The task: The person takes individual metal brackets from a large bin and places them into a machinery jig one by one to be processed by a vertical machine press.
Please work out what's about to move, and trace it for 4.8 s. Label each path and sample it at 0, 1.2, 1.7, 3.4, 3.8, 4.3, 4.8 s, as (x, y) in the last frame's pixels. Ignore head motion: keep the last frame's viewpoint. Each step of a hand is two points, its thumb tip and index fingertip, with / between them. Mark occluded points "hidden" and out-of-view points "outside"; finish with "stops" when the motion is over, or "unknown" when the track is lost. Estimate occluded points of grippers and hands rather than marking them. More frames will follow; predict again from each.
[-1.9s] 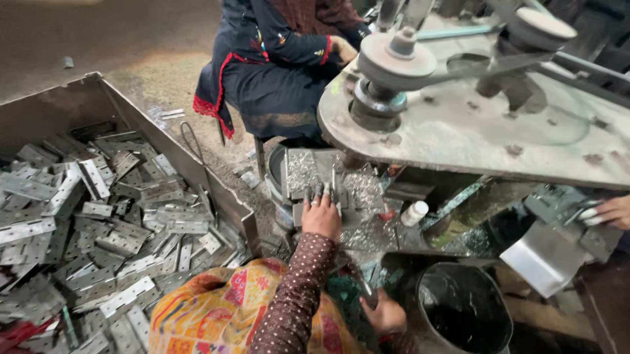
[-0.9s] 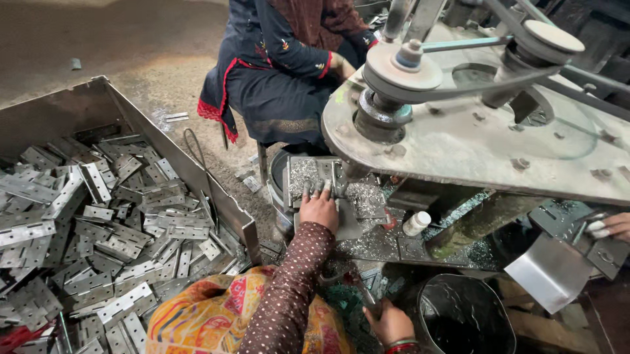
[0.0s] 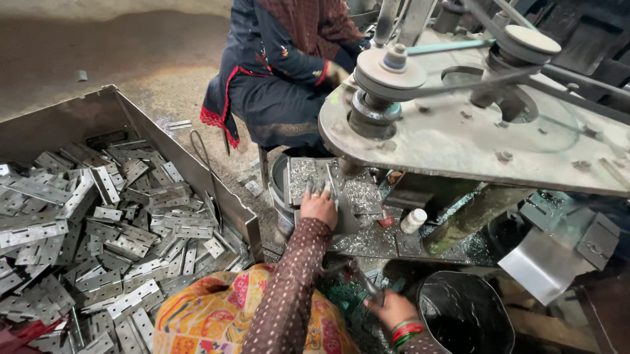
steel hinge bracket: (327, 182) (338, 215) (333, 195) (330, 180) stops
steel hinge bracket: hidden hidden hidden hidden hidden (114, 281) (195, 245)
metal machine lever handle: (371, 288) (371, 285) (367, 289) (370, 290) (382, 266) (381, 273) (380, 279)
left hand: (335, 201)/(333, 196) (342, 239)/(337, 227) (337, 228)/(334, 215) (335, 210)/(338, 208) (179, 262)/(176, 256) (104, 280)/(103, 283) (177, 257)/(164, 239)
right hand: (366, 301)/(377, 300) (366, 299)/(381, 297) (362, 301)/(377, 300) (363, 302)/(379, 294) (347, 282)/(361, 274) unknown

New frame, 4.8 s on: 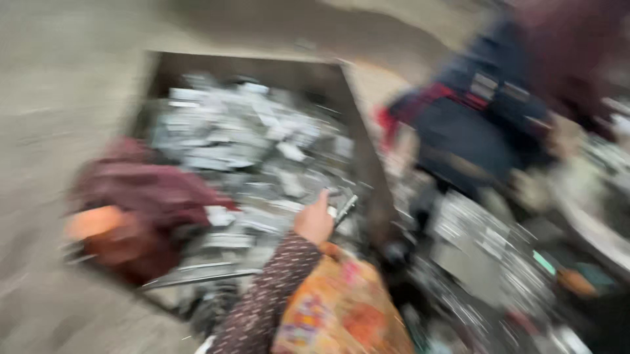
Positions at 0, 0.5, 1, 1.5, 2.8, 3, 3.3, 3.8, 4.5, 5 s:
steel hinge bracket: (342, 211) (490, 277) (487, 261) (491, 258) (490, 237) (490, 238) (487, 249) (490, 285) (484, 274) (485, 258)
left hand: (325, 212)/(324, 192) (472, 298)/(468, 279) (474, 289)/(470, 272) (479, 294)/(475, 278) (475, 265)/(470, 257) (475, 261)/(473, 255) (471, 282)/(464, 276) (484, 302)/(480, 293) (473, 298)/(471, 280) (471, 286)/(469, 274)

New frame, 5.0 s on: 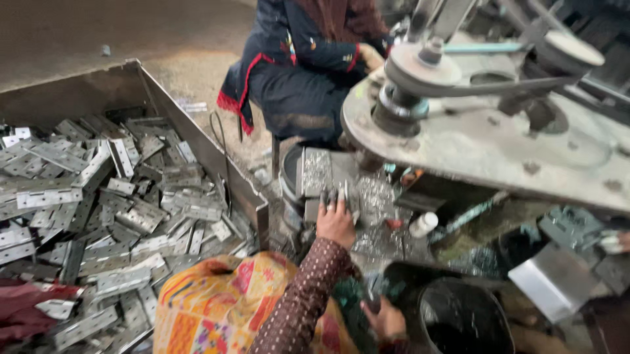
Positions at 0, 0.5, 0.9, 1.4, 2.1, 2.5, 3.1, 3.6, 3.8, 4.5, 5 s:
steel hinge bracket: (343, 197) (347, 190) (342, 183) (340, 181) (344, 171) stops
steel hinge bracket: hidden hidden hidden hidden hidden hidden hidden (106, 258) (121, 266) (344, 213) (342, 199)
metal machine lever handle: (371, 296) (370, 300) (377, 289) (373, 284) (368, 294) (379, 296) (380, 284) (380, 274) (381, 270) (377, 281) (377, 284)
left hand: (347, 223)/(343, 214) (351, 213)/(349, 207) (346, 208)/(345, 207) (344, 211)/(340, 209) (347, 202)/(345, 201) (353, 226)/(349, 218) (101, 260)/(90, 254) (112, 258)/(110, 255) (119, 269)/(119, 259) (349, 235)/(340, 225) (351, 223)/(345, 206)

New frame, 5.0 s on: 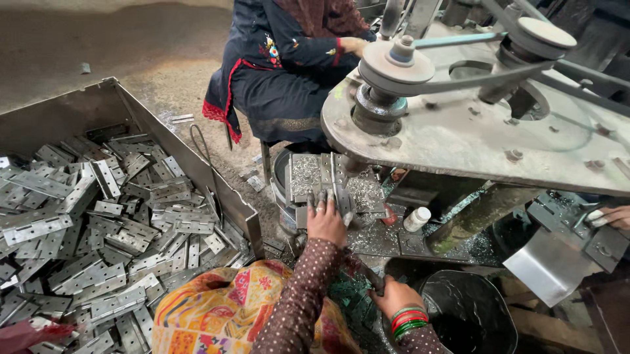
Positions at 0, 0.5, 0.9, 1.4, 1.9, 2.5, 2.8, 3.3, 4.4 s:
steel hinge bracket: (332, 200) (329, 196) (328, 189) (328, 182) (330, 175) (337, 216) (334, 221) (324, 211) (330, 200)
metal machine lever handle: (374, 280) (368, 288) (366, 295) (367, 296) (369, 292) (373, 278) (373, 280) stops
left hand: (342, 222)/(335, 206) (337, 220)/(333, 216) (338, 208)/(332, 208) (333, 204)/(332, 199) (335, 201)/(332, 199) (342, 245)/(340, 230) (349, 228)/(343, 223) (339, 228)/(320, 217) (345, 225)/(338, 214)
right hand: (368, 292)/(388, 288) (364, 296)/(378, 292) (361, 299)/(378, 293) (362, 307)/(375, 304) (365, 300)/(381, 296) (366, 290)/(385, 286) (365, 291)/(384, 289) (364, 296)/(383, 295) (367, 296)/(385, 296)

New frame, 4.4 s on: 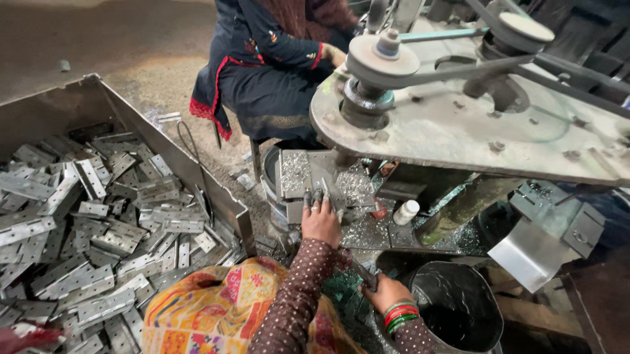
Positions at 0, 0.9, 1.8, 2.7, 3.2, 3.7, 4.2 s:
steel hinge bracket: (323, 194) (327, 185) (319, 174) (318, 163) stops
steel hinge bracket: hidden hidden hidden hidden (63, 277) (101, 276) (297, 224)
left hand: (338, 218)/(331, 208) (335, 207)/(331, 203) (324, 205)/(324, 201) (174, 249)/(169, 235) (84, 279)/(60, 276) (105, 280)/(106, 268) (306, 242)/(307, 234)

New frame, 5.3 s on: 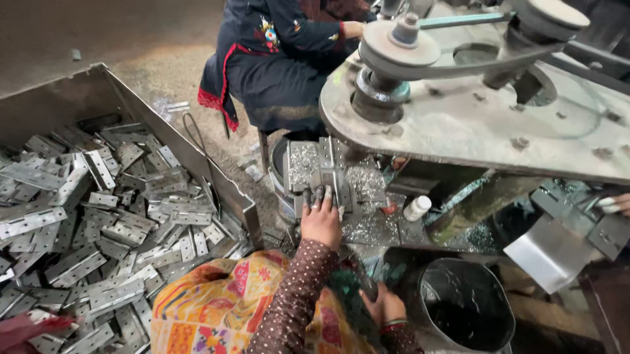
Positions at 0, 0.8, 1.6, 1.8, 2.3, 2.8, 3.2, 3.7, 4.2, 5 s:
steel hinge bracket: (332, 187) (328, 175) (327, 161) (324, 161) (326, 166) (335, 205) (332, 196) (326, 195) (332, 190) (330, 186)
metal machine lever handle: (366, 285) (372, 275) (368, 279) (369, 275) (362, 287) (370, 269) (370, 266) (370, 269) (370, 271) (363, 280)
left hand: (336, 221)/(333, 215) (333, 206)/(331, 200) (330, 186)/(329, 186) (331, 180)/(328, 179) (329, 188)/(329, 188) (340, 226)/(337, 215) (344, 205)/(342, 202) (338, 214)/(312, 217) (339, 221)/(334, 207) (335, 217)/(333, 207)
right hand: (361, 292)/(377, 290) (365, 288)/(379, 284) (361, 287)/(378, 285) (363, 283)/(378, 281) (356, 294)/(369, 290) (363, 281)/(383, 276) (364, 280)/(381, 279) (364, 282)/(383, 277) (362, 283)/(381, 282) (358, 289)/(372, 284)

